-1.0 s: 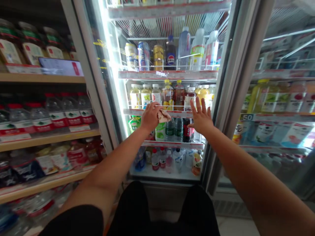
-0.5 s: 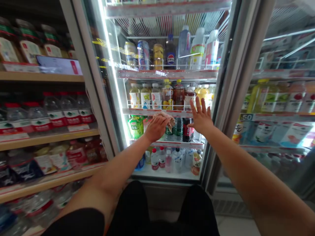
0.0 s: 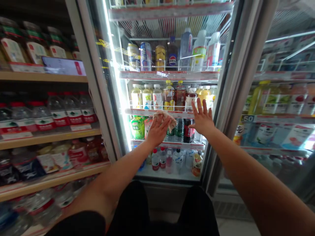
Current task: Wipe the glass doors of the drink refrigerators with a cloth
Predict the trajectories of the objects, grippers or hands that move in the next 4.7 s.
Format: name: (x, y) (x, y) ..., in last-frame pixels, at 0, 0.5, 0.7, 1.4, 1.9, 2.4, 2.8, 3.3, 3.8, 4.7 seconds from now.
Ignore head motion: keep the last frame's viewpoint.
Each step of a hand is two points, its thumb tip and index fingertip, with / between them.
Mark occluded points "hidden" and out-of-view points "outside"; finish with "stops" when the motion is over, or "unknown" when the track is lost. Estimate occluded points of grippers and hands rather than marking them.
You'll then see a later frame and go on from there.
crumpled pale pink cloth: (166, 120) (168, 118) (167, 115) (166, 114) (167, 116) (169, 120) (167, 119) (164, 112) (161, 111) (166, 118)
left hand: (164, 128)/(171, 119) (165, 126)/(171, 116) (167, 126)/(170, 114) (161, 123)/(168, 113) (160, 126)/(167, 116) (160, 126)/(170, 118) (167, 121)/(172, 117) (163, 115)/(167, 112) (167, 119)/(168, 109) (169, 121)/(176, 117)

